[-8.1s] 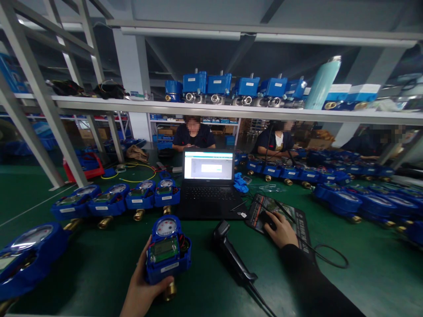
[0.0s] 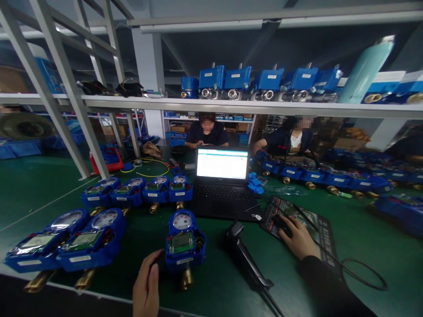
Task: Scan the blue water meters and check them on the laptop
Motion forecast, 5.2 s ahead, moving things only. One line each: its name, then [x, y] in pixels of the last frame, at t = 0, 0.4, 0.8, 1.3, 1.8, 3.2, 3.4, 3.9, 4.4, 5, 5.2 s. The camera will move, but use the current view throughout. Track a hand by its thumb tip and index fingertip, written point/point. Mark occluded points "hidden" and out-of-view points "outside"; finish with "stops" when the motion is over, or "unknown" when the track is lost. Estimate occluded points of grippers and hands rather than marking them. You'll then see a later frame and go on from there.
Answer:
black barcode scanner: [245, 254] [245, 254] [245, 254] [245, 254] [245, 254] [222, 309] [238, 256] [245, 251] stops
black computer mouse: [283, 225] [283, 225] [283, 224] [283, 225] [283, 225] [290, 235] [290, 235] [284, 223] stops
left hand: [156, 264]/[158, 253] [151, 263]/[154, 279] [149, 261]/[153, 276] [148, 262]/[153, 276] [154, 262]/[155, 277] [176, 265]/[166, 244] stops
right hand: [280, 227]/[280, 216] [280, 227]/[280, 216] [280, 227]/[280, 216] [281, 227]/[280, 216] [280, 227]/[280, 216] outside/[216, 304] [241, 277]/[241, 248] [276, 221]/[281, 212] [281, 225]/[281, 215] stops

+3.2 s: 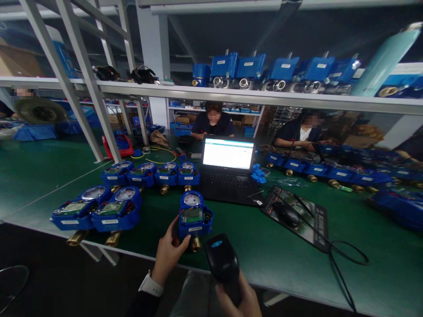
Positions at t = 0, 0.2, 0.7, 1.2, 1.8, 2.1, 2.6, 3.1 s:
black barcode scanner: [225, 266] [239, 230] [246, 228] stops
black computer mouse: [288, 214] [288, 214] [282, 206] stops
right hand: [220, 284]/[220, 264] [242, 246]/[242, 225] [276, 206]/[280, 199] [279, 210]/[280, 202] stops

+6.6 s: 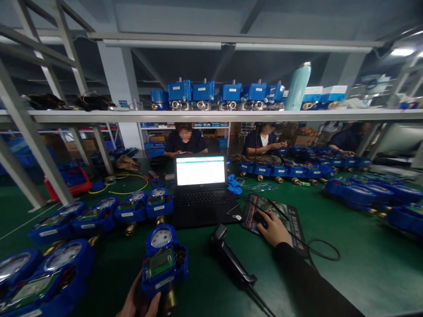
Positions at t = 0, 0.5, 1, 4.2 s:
black computer mouse: [263, 219] [262, 219] [260, 221] [260, 235]

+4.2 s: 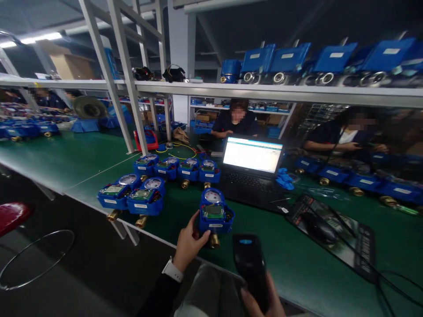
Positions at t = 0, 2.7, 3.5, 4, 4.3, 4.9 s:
black computer mouse: [319, 228] [318, 220] stops

